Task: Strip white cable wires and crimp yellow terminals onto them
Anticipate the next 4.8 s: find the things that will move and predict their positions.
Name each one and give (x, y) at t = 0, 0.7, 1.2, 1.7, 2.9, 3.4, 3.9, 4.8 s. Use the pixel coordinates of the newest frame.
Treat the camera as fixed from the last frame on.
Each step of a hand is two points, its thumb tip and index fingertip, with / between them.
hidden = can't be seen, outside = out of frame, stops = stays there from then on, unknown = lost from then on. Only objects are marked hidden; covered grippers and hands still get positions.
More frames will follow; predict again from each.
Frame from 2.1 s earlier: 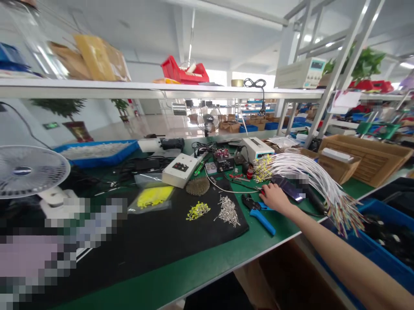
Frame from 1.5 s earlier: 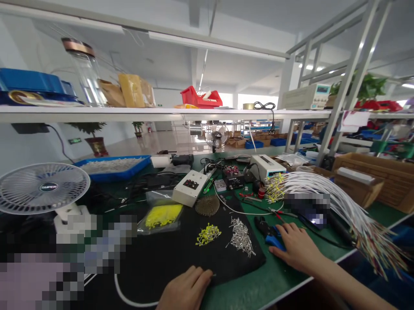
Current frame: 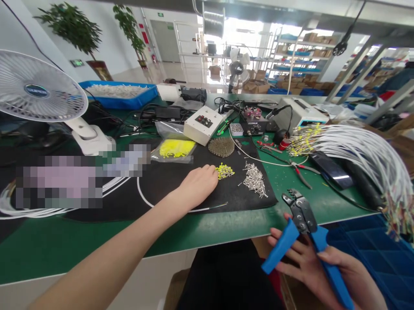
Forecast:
blue-handled crimping tool: (307, 231) (301, 238) (291, 264) (286, 277) (294, 293) (291, 284) (288, 275) (278, 208)
yellow crimp terminal: hidden (220, 178) (243, 211) (259, 224) (273, 233) (274, 236) (269, 226) (263, 176)
left hand: (214, 178)/(214, 180) (221, 187)/(221, 180) (240, 205)/(240, 205) (253, 220)/(259, 229) (262, 233)/(266, 229) (262, 237)/(267, 232) (251, 228)/(250, 221) (212, 212)/(213, 205)
right hand: (323, 247)/(286, 216) (318, 263)/(286, 227) outside/(268, 269) outside/(259, 292) outside unknown

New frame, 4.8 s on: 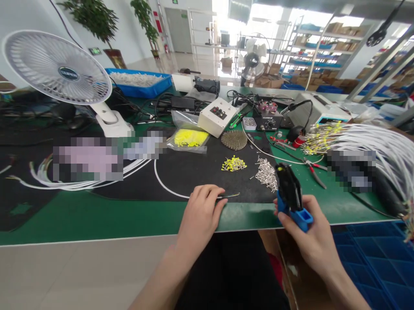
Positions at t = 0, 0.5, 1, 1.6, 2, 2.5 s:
blue-handled crimping tool: (292, 202) (284, 191) (283, 196) (292, 196) (286, 198) (280, 206)
white cable with exposed wires: (169, 190) (188, 194) (192, 197) (191, 199) (188, 196) (183, 182)
yellow crimp terminal: (279, 169) hidden hidden (286, 156) (276, 164) (268, 173)
left hand: (225, 200)/(226, 194) (241, 206)/(244, 209) (254, 215)/(260, 214) (258, 217)/(261, 219) (255, 208)/(257, 209) (256, 184)/(260, 183)
right hand: (280, 212)/(287, 204) (269, 207)/(265, 203) (263, 211)/(261, 209) (267, 213)/(267, 210) (269, 209)/(266, 206) (266, 214)/(264, 208)

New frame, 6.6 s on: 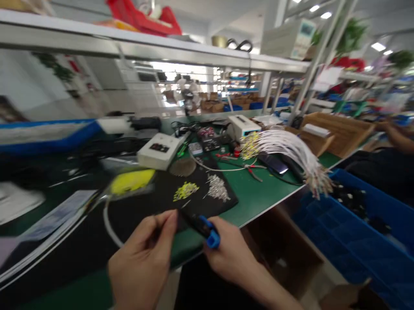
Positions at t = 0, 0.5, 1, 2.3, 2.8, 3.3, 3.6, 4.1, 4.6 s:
blue-handled crimping tool: (204, 228) (206, 238) (205, 242) (207, 239) (211, 227) (211, 230) (228, 227) (253, 231) (254, 237)
white cable with exposed wires: (113, 235) (77, 258) (93, 248) (91, 248) (39, 262) outside (31, 277) (103, 257) (105, 258)
yellow crimp terminal: hidden (187, 214) (184, 220) (188, 218) (188, 211) (183, 210) (188, 212) (204, 212) (204, 211)
left hand: (177, 218)/(173, 217) (169, 228)/(173, 229) (167, 233)/(171, 236) (170, 232)/(174, 230) (177, 219)/(181, 216) (174, 220)/(180, 217) (184, 223)/(188, 216) (192, 210)/(193, 207) (174, 204)/(176, 200)
right hand: (211, 245)/(205, 237) (207, 248)/(200, 230) (208, 250)/(201, 231) (207, 246)/(200, 232) (199, 232)/(204, 234) (203, 240)/(201, 229) (217, 246)/(215, 231) (247, 234)/(236, 240) (251, 246)/(237, 247)

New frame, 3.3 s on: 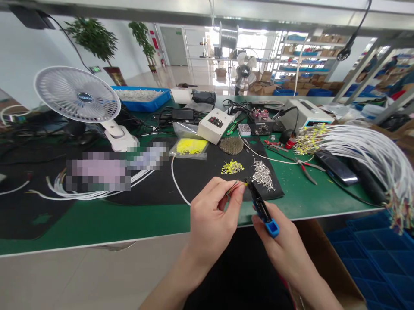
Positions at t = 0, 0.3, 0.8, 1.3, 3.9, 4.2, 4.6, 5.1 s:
blue-handled crimping tool: (264, 212) (283, 217) (309, 233) (306, 238) hidden hidden (289, 235) (294, 221)
white cable with exposed wires: (180, 193) (193, 194) (192, 197) stops
yellow crimp terminal: (246, 183) (256, 188) (253, 192) stops
yellow crimp terminal: hidden hidden hidden hidden (271, 215) (266, 213) (262, 212) (269, 196)
left hand: (242, 189)/(246, 188) (249, 196)/(253, 191) (241, 186)/(241, 184) (224, 175)/(226, 173) (264, 213)/(268, 214) (257, 211)/(259, 209) (239, 209)/(238, 208) (238, 195)/(237, 193)
right hand: (256, 217)/(252, 206) (272, 230)/(265, 214) (300, 232)/(283, 231) (301, 246)/(281, 238) unknown

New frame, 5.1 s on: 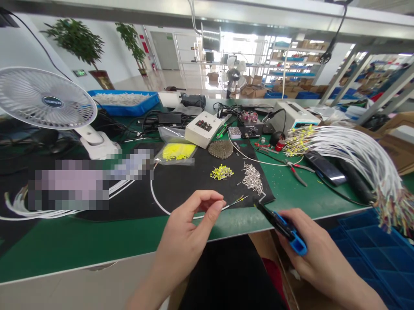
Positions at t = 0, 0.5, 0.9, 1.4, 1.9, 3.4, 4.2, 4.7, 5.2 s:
blue-handled crimping tool: (285, 229) (279, 194) (274, 190) (264, 182) (264, 188) (248, 218) (238, 225) (243, 217) (247, 205)
white cable with exposed wires: (163, 209) (168, 208) (173, 207) (172, 209) (168, 210) (162, 206) (157, 207) (157, 205) (161, 204)
yellow crimp terminal: (241, 199) (242, 199) (247, 193) (245, 195) (235, 180) (219, 177) (208, 187) (212, 181) hidden
yellow crimp terminal: (258, 202) (262, 169) (262, 166) (254, 156) (260, 161) (237, 193) (223, 205) (229, 196) (237, 183)
left hand: (222, 206)/(222, 203) (238, 200)/(238, 203) (238, 196)/(239, 197) (242, 203)/(244, 205) (234, 191)/(236, 192) (224, 191)/(227, 193) (212, 203)/(214, 202) (217, 197)/(221, 195) (227, 187)/(231, 184)
right hand: (285, 235)/(276, 222) (268, 204)/(271, 203) (263, 200)/(263, 207) (246, 199)/(247, 199) (248, 201)/(253, 210) (242, 227)/(244, 204) (240, 232)/(236, 212) (238, 223)/(237, 219) (236, 210)/(241, 217)

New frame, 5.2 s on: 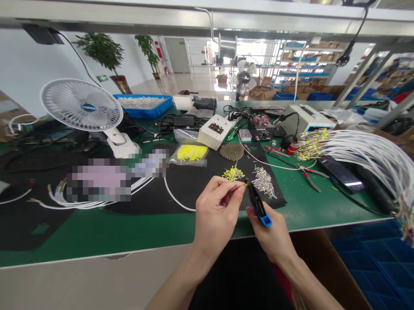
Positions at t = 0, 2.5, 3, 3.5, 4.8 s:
blue-handled crimping tool: (259, 207) hidden hidden hidden (295, 245)
white cable with exposed wires: (177, 201) hidden hidden (207, 207) (207, 207)

